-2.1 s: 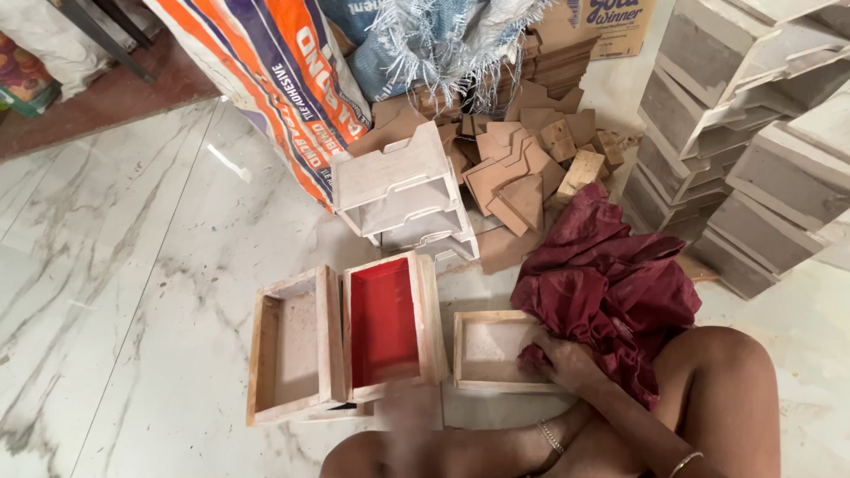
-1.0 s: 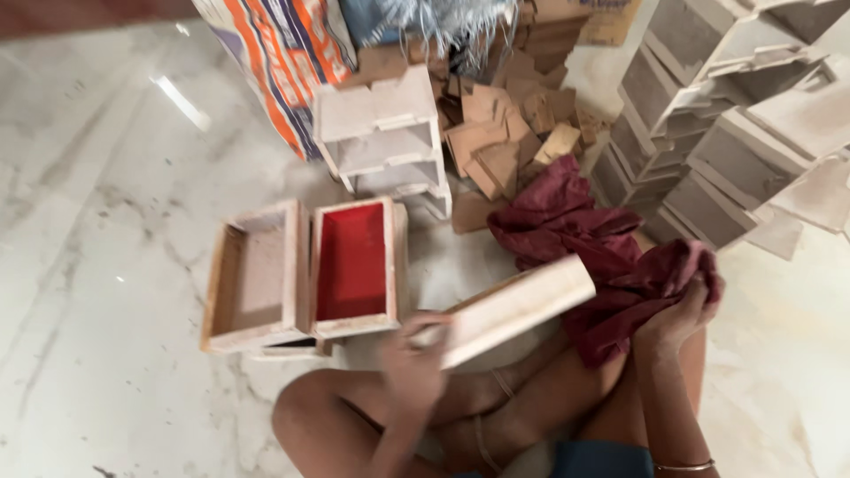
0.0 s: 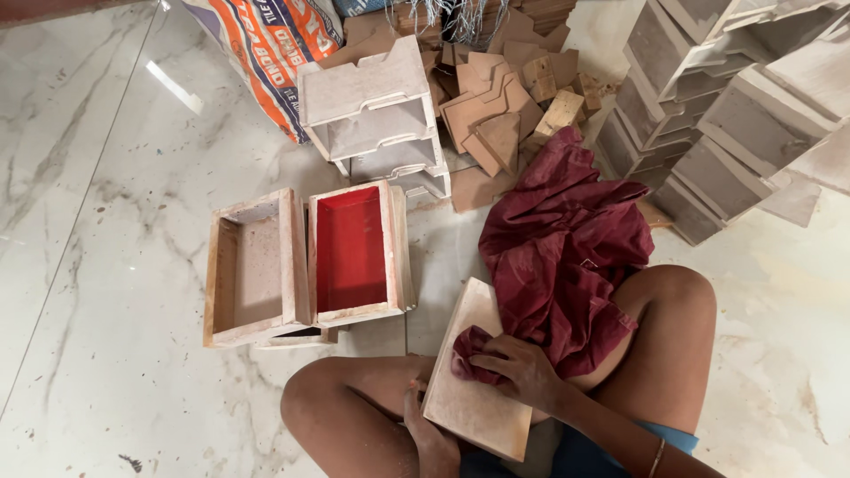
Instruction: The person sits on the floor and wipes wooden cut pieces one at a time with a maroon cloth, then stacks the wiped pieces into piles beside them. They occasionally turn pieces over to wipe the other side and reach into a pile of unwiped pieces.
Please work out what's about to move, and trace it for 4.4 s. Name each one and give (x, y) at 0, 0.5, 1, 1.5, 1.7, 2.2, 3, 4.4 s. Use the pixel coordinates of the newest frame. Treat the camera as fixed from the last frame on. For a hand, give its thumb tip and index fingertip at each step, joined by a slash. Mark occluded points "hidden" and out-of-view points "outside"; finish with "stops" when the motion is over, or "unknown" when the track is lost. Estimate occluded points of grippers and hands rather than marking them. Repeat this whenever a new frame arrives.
maroon cloth: (563, 252) (562, 253) (562, 252) (557, 255) (560, 243) (614, 135) (560, 243) (564, 225)
shallow pale wooden tray: (481, 372) (481, 372) (482, 371) (471, 360) (480, 354) (475, 342) stops
left hand: (409, 387)/(432, 380) (412, 389)/(434, 383) (408, 388)/(431, 384) (421, 388)/(449, 360) (424, 377)/(449, 355) (423, 359)/(444, 344) (434, 352)/(451, 345) (438, 348)/(451, 351)
right hand: (497, 382)/(476, 359) (496, 380)/(477, 357) (493, 370)/(482, 342) (470, 415)/(452, 401) (478, 359)/(460, 349) (622, 13)/outside (453, 312)/(447, 303) (488, 272)/(492, 263)

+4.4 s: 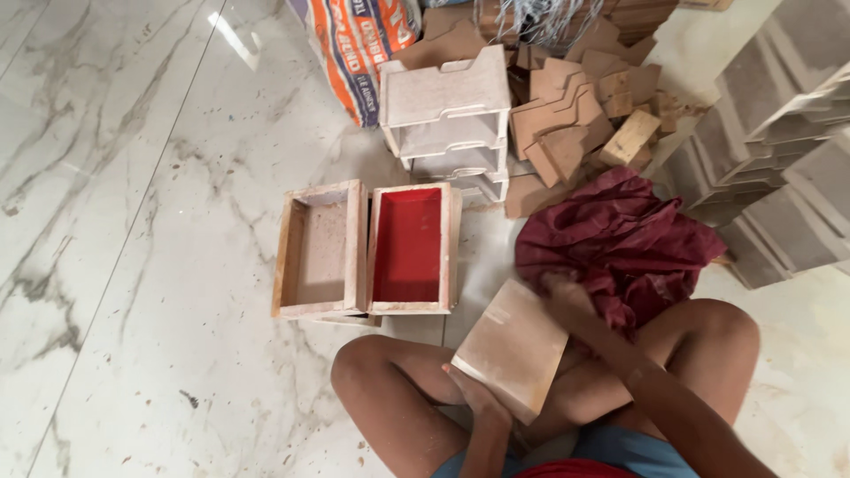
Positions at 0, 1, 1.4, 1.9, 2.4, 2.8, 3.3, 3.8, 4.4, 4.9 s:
shallow pale wooden tray: (513, 349) (401, 241) (422, 234) (407, 240) stops
left hand: (474, 349)/(485, 352) (429, 319)/(421, 297) (454, 310)/(444, 281) (408, 282)/(370, 253) (384, 310)/(372, 263) (356, 296)/(372, 276) (414, 294)/(405, 250) (401, 92)/(415, 102) (398, 88)/(400, 89) (419, 141)/(368, 90)
right hand: (533, 284)/(538, 275) (533, 305)/(535, 283) (533, 304)/(535, 285) (532, 309)/(534, 279) (535, 312)/(533, 281) (534, 313)/(530, 280) (531, 315)/(528, 284) (526, 322)/(520, 296) stops

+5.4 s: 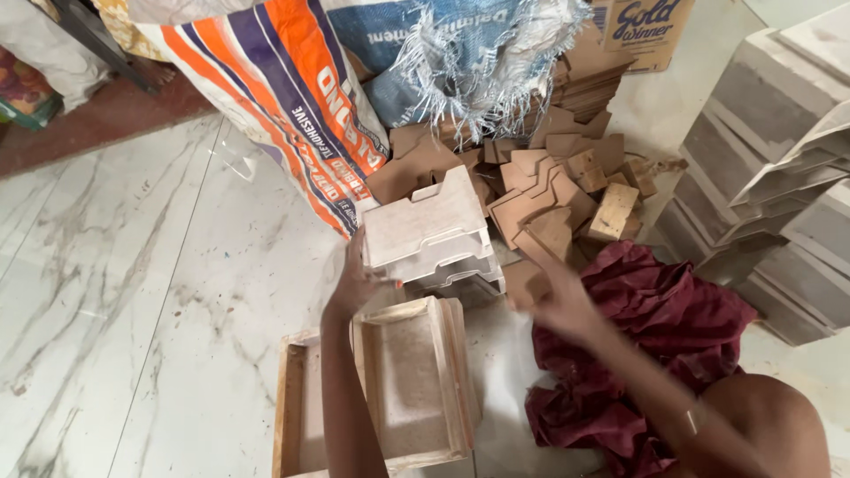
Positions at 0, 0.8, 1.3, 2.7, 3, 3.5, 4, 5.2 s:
maroon cloth: (644, 339) (644, 339) (644, 339) (627, 403) (628, 377) (622, 385) (624, 390) (628, 353)
notched whitish wooden holder: (422, 223) (533, 165) (600, 395) (534, 458) (551, 450) (545, 454) outside (548, 437)
left hand: (400, 282)/(364, 219) (398, 269)/(364, 202) (485, 413)/(490, 346) (539, 442)/(532, 430) (562, 438)/(538, 423) (541, 451)/(525, 426) (553, 452)/(520, 422) (554, 408)/(532, 387)
right hand: (518, 310)/(530, 260) (578, 180)/(600, 100) (681, 404)/(652, 348) outside/(533, 431) (567, 365)/(563, 340) (581, 390)/(554, 367) (565, 451)/(538, 423) (590, 390)/(586, 357)

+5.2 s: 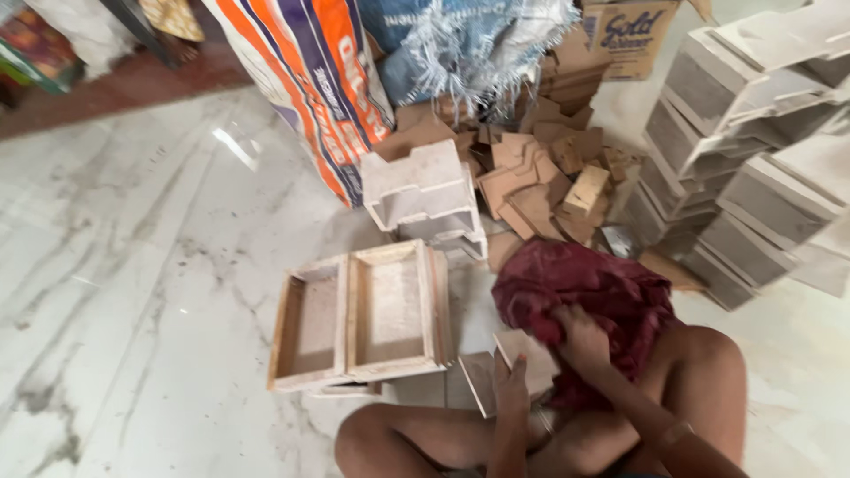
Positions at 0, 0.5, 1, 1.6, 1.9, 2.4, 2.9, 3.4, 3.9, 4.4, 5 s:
maroon cloth: (584, 299) (584, 294) (583, 289) (672, 212) (649, 272) (609, 302) (619, 291) (609, 295) (619, 293) (610, 303) (584, 310)
notched whitish wooden holder: (511, 372) (523, 372) (548, 374) (515, 384) (535, 397) (507, 394) (518, 389) (517, 389) (511, 359) (500, 351) (400, 360)
left hand: (520, 351)/(503, 338) (529, 371)/(519, 350) (543, 449)/(539, 439) (519, 448)/(520, 432) (536, 465)/(537, 446) (495, 382)/(512, 376) (495, 379)/(493, 367) (482, 376)/(488, 386) (469, 372)/(484, 349) (501, 363)/(482, 348) (355, 414)/(359, 384)
right hand: (552, 336)/(550, 307) (574, 322)/(563, 295) (574, 311)/(563, 282) (750, 145)/(770, 118) (591, 363)/(568, 337) (535, 392)/(516, 367) (516, 330)/(516, 324) (518, 325)/(524, 322) (550, 294)/(555, 287) (526, 333)/(524, 325) (605, 292)/(616, 288)

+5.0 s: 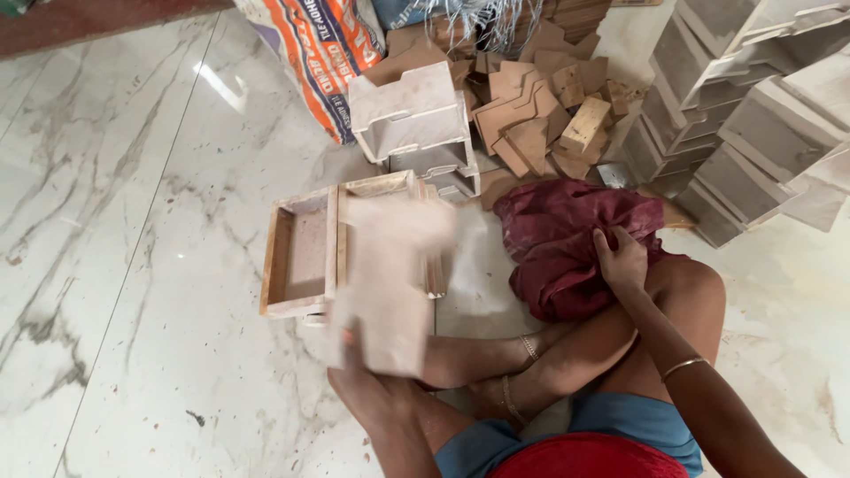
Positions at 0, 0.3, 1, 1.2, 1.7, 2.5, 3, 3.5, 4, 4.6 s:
maroon cloth: (574, 246) (575, 246) (725, 155) (730, 165) (640, 227) (638, 218) (627, 224) (635, 225) (620, 257) (612, 250)
notched whitish wooden holder: (388, 281) (340, 231) (522, 263) (522, 248) (506, 233) stops
notched whitish wooden holder: (405, 110) (405, 110) (405, 110) (405, 110) (405, 107) (427, 170) (556, 335) (553, 324) (521, 344) (521, 348)
left hand: (344, 331)/(348, 307) (299, 265)/(308, 247) (496, 280)/(487, 269) (500, 258)/(492, 246) (419, 137)/(400, 87) (384, 185)/(415, 177) (496, 292)/(507, 303) (549, 352)/(528, 349) (461, 353)/(482, 361) (461, 358)/(479, 372)
right hand: (596, 226)/(607, 223) (589, 226)/(604, 223) outside outside (641, 220)/(653, 216) (664, 193)/(668, 196) (516, 300)/(519, 288) (545, 259)/(565, 253) (519, 358)/(523, 352) (514, 322)/(512, 316)

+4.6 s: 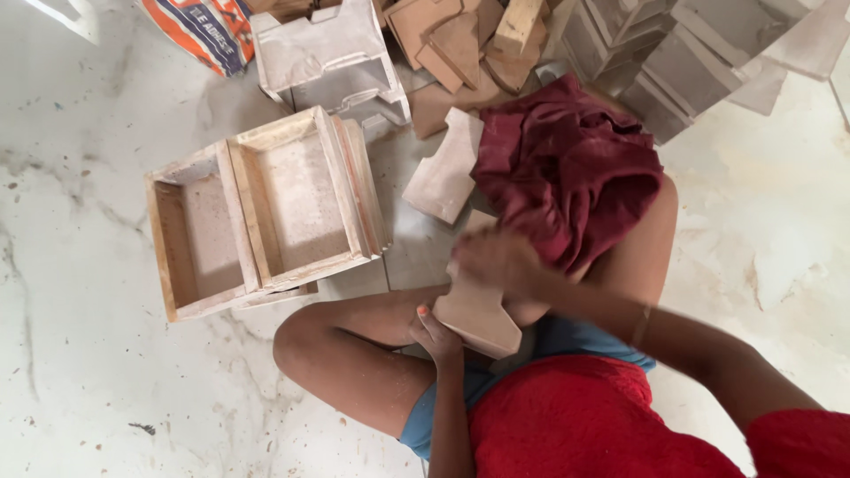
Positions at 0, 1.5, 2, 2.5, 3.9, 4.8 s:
maroon cloth: (564, 170) (567, 150) (555, 176) (559, 164) (558, 168) (565, 191)
notched whitish wooden holder: (481, 289) (479, 279) (481, 283) (479, 284) (466, 310) (479, 293)
left hand: (420, 310)/(441, 316) (422, 303)/(441, 309) (421, 304)/(444, 303) (420, 301)/(438, 296) (464, 363)/(477, 352) (496, 361)/(426, 319)
right hand: (471, 265)/(467, 259) (480, 196)/(494, 197) (453, 294)/(455, 284) (460, 237)/(465, 234) (463, 272)/(471, 250) unknown

